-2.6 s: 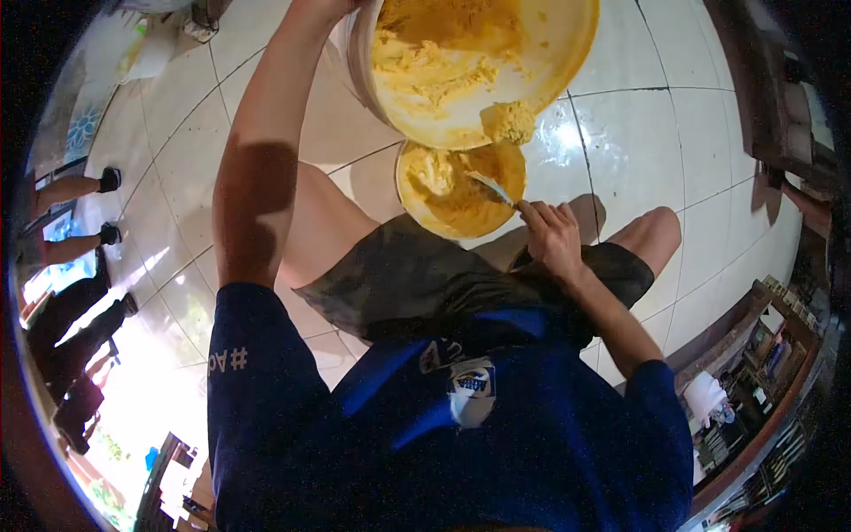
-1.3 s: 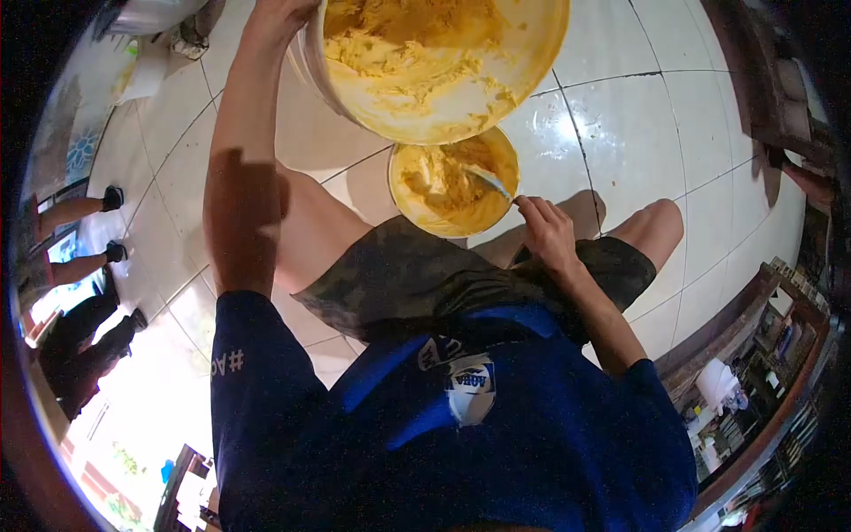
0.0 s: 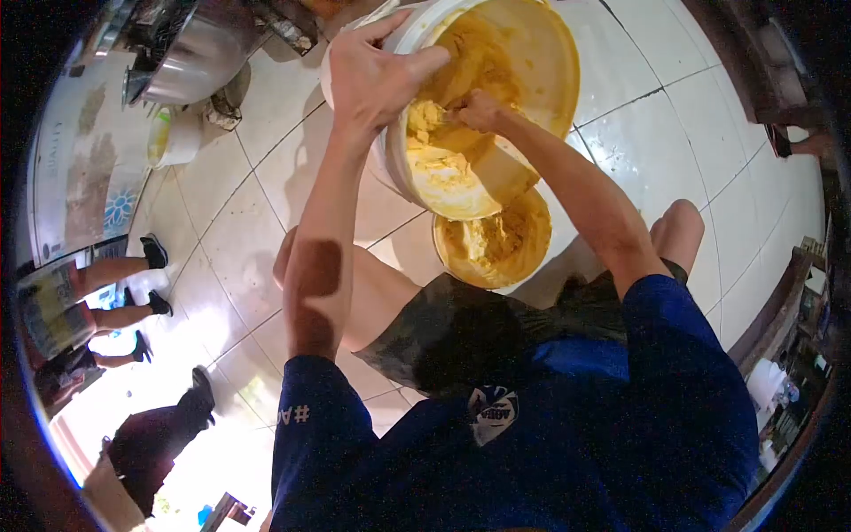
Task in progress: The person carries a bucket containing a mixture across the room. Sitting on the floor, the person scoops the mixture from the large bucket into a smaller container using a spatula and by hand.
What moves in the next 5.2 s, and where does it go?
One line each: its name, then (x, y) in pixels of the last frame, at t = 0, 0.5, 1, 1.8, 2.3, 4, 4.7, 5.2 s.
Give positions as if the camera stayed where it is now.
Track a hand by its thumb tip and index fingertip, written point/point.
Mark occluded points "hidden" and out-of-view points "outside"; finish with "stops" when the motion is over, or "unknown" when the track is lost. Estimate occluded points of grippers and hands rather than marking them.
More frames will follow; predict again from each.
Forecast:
large white plastic bucket: (472, 106) (461, 112) (450, 117) (473, 92) (478, 95) (474, 107) (468, 108) (464, 109)
spatula with light blue handle: (439, 116) (478, 168) (522, 233) (430, 59) (440, 61) (431, 118) (474, 115) (512, 115)

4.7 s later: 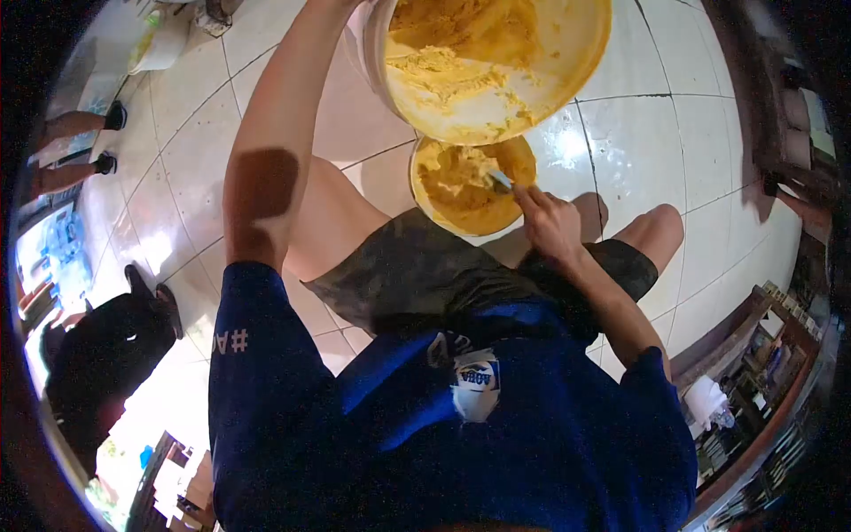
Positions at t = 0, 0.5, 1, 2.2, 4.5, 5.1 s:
large white plastic bucket: (503, 31) (500, 31) (507, 34) hidden (507, 68) (530, 44)
spatula with light blue handle: (495, 49) (538, 57) (447, 64) hidden (524, 214) (455, 9)

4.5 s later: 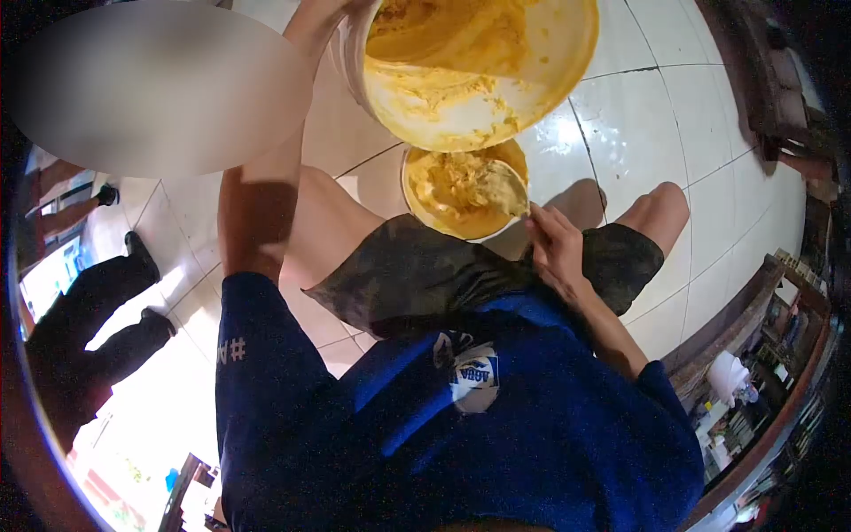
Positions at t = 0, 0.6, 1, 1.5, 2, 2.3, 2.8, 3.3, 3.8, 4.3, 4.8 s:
large white plastic bucket: (472, 53) (492, 26) (485, 24) (468, 14) (454, 42) (460, 30) (475, 15) (464, 13) (460, 10) (472, 13) (473, 13)
spatula with light blue handle: (516, 199) (425, 6) (394, 34) (456, 30) (498, 176) (519, 180) outside outside (432, 11) (424, 9) (434, 26)
right hand: (537, 227)/(533, 203) outside (391, 40)/(390, 35) (473, 43)/(464, 31) (521, 207)/(522, 192) (530, 196)/(528, 184) outside outside (445, 3)/outside outside (443, 5)/outside

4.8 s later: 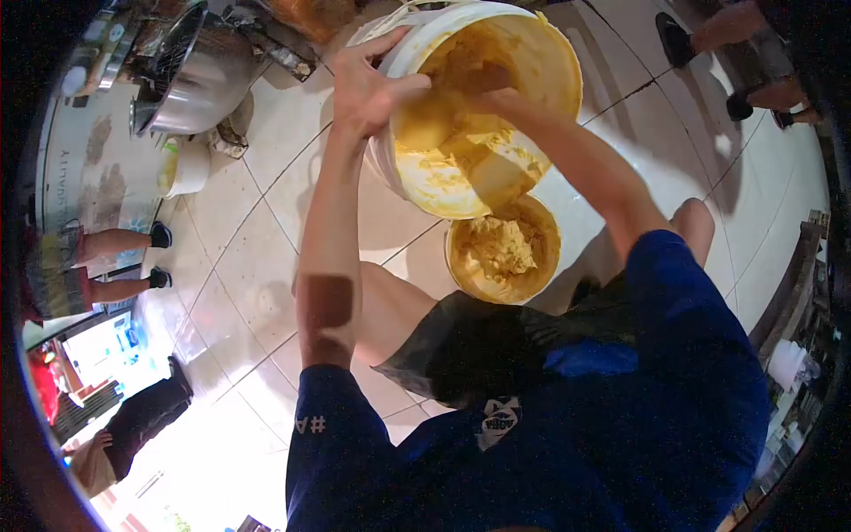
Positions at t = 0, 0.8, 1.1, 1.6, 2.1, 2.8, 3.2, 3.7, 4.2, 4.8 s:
large white plastic bucket: (476, 108) (460, 107) (457, 125) (452, 142) (457, 116) (452, 117) (457, 131) (468, 114) (451, 117) (453, 148)
spatula with light blue handle: (445, 109) (424, 114) (531, 154) (530, 243) (452, 103) (432, 143) (520, 137) (414, 150) (453, 136) (529, 238)
left hand: (421, 80)/(412, 34) (403, 81)/(393, 37) (418, 74)/(408, 39) (411, 85)/(396, 42) (384, 91)/(378, 48) (378, 91)/(375, 46) (409, 94)/(395, 44) (400, 96)/(393, 48) (372, 92)/(363, 50) (393, 90)/(371, 51)
right hand: (448, 87)/(445, 81) (430, 126)/(423, 127) (545, 165)/(531, 139) (553, 266)/(548, 245) (471, 110)/(472, 108) (446, 149)/(448, 155) (535, 154)/(534, 147) (409, 147)/(412, 134) (466, 146)/(467, 140) (546, 258)/(546, 241)

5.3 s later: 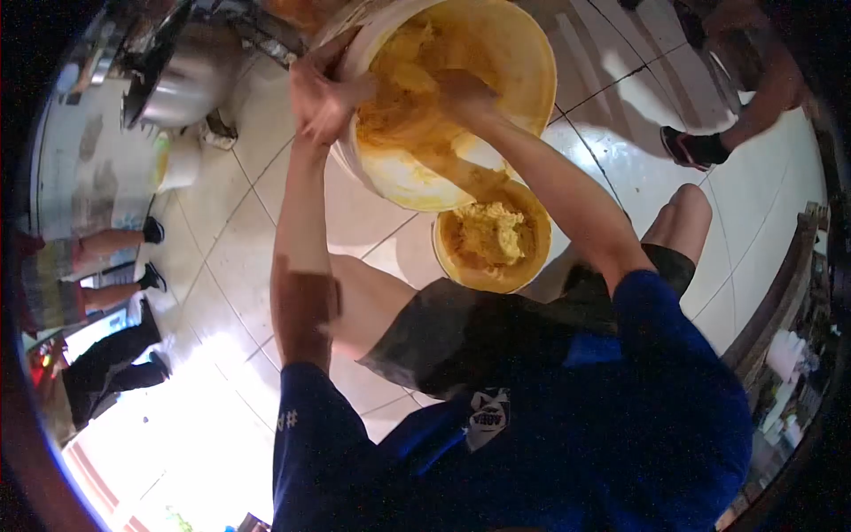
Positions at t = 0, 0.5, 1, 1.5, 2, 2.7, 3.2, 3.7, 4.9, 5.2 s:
large white plastic bucket: (445, 100) (437, 102) (431, 95) (418, 119) (418, 106) (430, 97) (432, 99) (422, 119) (431, 100) (426, 99)
spatula with light blue handle: (425, 82) (385, 101) (394, 98) (501, 229) (502, 169) (382, 129) (405, 120) (506, 222) (370, 138) (398, 116)
left hand: (373, 77)/(360, 32) (358, 90)/(348, 42) (350, 78)/(343, 34) (348, 76)/(340, 32) (354, 76)/(356, 29) (351, 90)/(346, 41) (349, 87)/(342, 39) (351, 75)/(343, 32) (352, 88)/(342, 42) (345, 84)/(337, 41)
right hand: (426, 86)/(437, 84) (370, 100)/(361, 88) (395, 102)/(395, 95) (528, 239)/(517, 227) (517, 186)/(514, 176) (395, 131)/(406, 129) (420, 124)/(418, 134) (538, 244)/(522, 227) (376, 134)/(386, 148) (415, 118)/(412, 134)

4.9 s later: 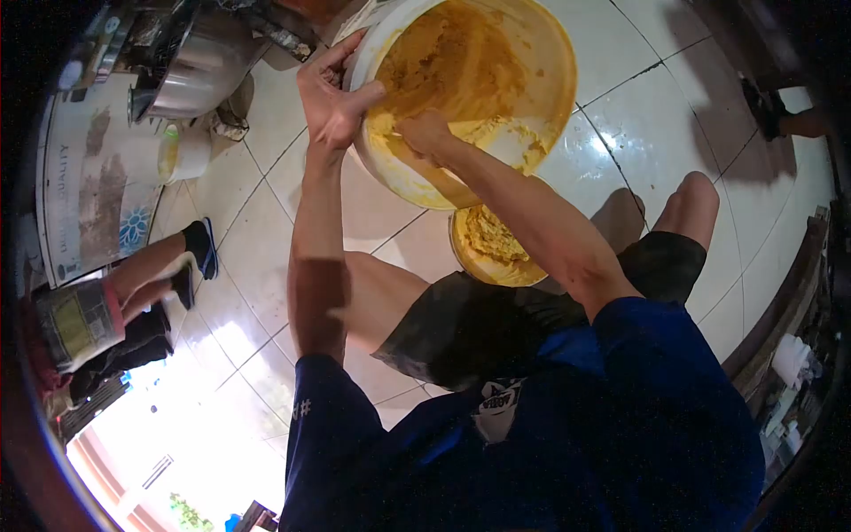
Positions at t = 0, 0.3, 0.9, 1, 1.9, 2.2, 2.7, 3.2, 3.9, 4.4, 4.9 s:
large white plastic bucket: (463, 97) (456, 95) (457, 112) (457, 108) (462, 89) (458, 87) (464, 96) (463, 97) (466, 100) (463, 123) (465, 120)
spatula with light blue handle: (392, 130) (424, 110) (542, 225) (548, 233) (432, 73) (411, 60) (438, 68) (439, 77) (447, 118) (540, 229) (539, 156)
left hand: (381, 83)/(368, 34) (373, 78)/(362, 32) (386, 73)/(369, 27) (391, 71)/(378, 20) (377, 81)/(368, 30) (377, 79)/(368, 29) (394, 83)/(379, 30) (395, 88)/(379, 33) (388, 89)/(373, 38) (394, 74)/(379, 32) (402, 77)/(382, 37)
right hand: (398, 126)/(408, 141) (442, 113)/(439, 129) (564, 254)/(555, 236) (566, 251)/(562, 234) (453, 91)/(455, 84) (412, 41)/(409, 31) (451, 50)/(454, 51) (440, 49)/(435, 44) (466, 122)/(456, 113) (567, 243)/(553, 223) (560, 184)/(553, 167)

